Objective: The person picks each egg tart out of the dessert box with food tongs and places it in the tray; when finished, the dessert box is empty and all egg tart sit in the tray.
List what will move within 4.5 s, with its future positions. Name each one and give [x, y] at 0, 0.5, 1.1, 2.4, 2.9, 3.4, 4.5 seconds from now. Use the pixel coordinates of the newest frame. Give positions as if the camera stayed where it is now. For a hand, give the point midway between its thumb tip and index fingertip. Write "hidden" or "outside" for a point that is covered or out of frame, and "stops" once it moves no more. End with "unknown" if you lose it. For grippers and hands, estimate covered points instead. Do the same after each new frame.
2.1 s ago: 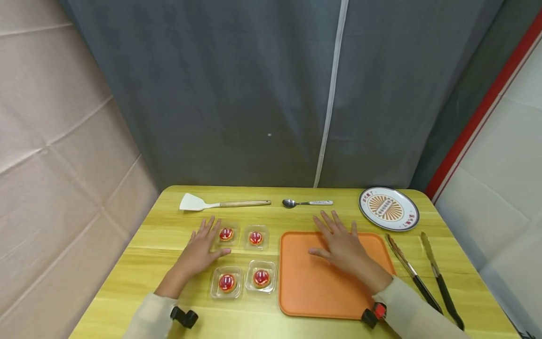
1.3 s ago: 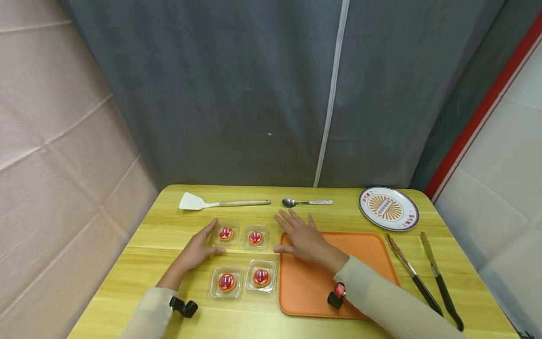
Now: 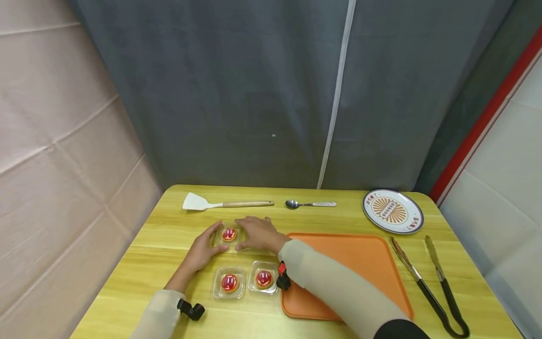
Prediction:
clear plastic dome lid: [229, 234] [229, 235] [229, 235] [223, 222] [226, 225] [226, 221] [253, 216]
left hand: [223, 234] [223, 234] [223, 234] [218, 222] [221, 221] [223, 220] [248, 215]
right hand: [233, 236] [233, 235] [233, 235] [226, 220] [232, 222] [234, 220] [258, 215]

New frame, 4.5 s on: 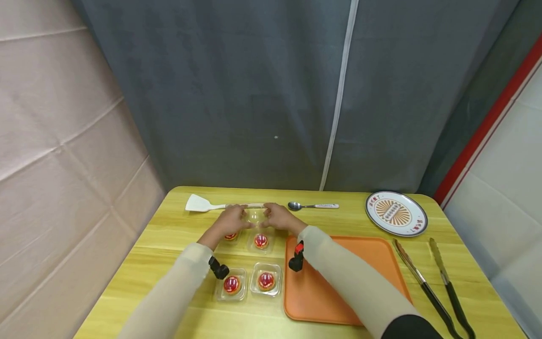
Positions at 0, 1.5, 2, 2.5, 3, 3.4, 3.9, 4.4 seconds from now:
left hand: [251, 217] [251, 239] [254, 243] stops
right hand: [260, 217] [267, 226] [264, 244] stops

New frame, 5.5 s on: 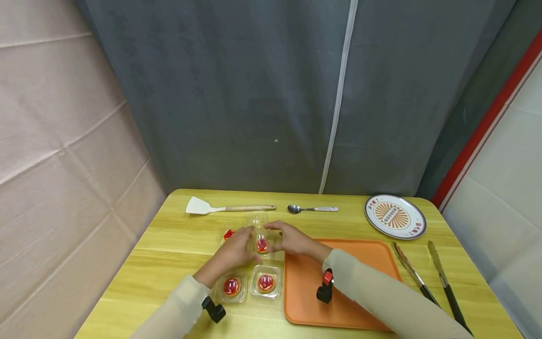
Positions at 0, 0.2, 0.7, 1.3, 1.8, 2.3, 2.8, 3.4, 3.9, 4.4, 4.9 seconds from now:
clear plastic dome lid: [262, 240] [260, 234] [265, 222] [284, 223] [292, 225] stops
left hand: [257, 244] [257, 239] [263, 224] [281, 224] [288, 223] [290, 225] [289, 223] [272, 225] [237, 256] [225, 282] [228, 288]
right hand: [265, 239] [262, 233] [277, 220] [293, 222] [298, 223] [301, 225] [301, 225] [306, 224] [291, 239] [257, 270] [233, 292]

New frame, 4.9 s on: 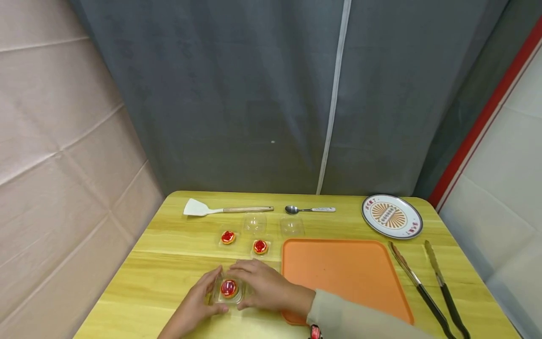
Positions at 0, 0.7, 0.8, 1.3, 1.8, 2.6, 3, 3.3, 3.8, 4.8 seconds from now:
clear plastic dome lid: [229, 288] [228, 288] [228, 288] [229, 288] [229, 289] [228, 288] [228, 289] [228, 288] [222, 276] [213, 265]
left hand: [225, 289] [225, 291] [225, 291] [225, 291] [226, 291] [226, 290] [228, 293] [228, 292] [217, 270] [205, 266]
right hand: [229, 293] [230, 295] [230, 294] [233, 293] [234, 293] [234, 292] [234, 291] [234, 289] [224, 273] [220, 264]

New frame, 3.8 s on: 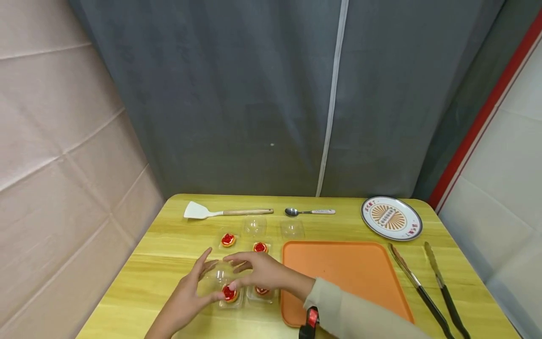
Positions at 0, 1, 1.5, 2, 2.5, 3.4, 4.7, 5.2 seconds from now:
clear plastic dome lid: [222, 278] [213, 267] [205, 269] stops
left hand: [217, 272] [205, 269] [196, 269] [194, 272] [194, 273] [190, 273] [261, 282] [265, 284]
right hand: [224, 276] [220, 266] [209, 266] [209, 271] [210, 272] [220, 268] [261, 291] [264, 289]

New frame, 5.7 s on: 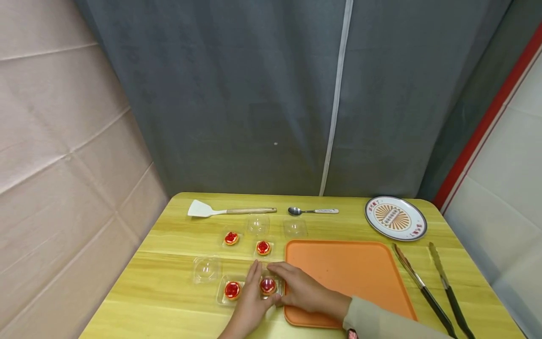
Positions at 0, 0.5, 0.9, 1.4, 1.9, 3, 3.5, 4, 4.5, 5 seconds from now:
clear plastic dome lid: [268, 285] [269, 287] [269, 287] [269, 287] [269, 287] [270, 283] [269, 277] [268, 272] [273, 265] [296, 243]
left hand: [270, 281] [267, 287] [266, 287] [265, 288] [266, 288] [266, 285] [266, 272] [268, 270] [272, 263] [290, 243]
right hand: [270, 286] [269, 287] [269, 288] [270, 288] [270, 287] [270, 280] [270, 272] [277, 261] [282, 253] [299, 241]

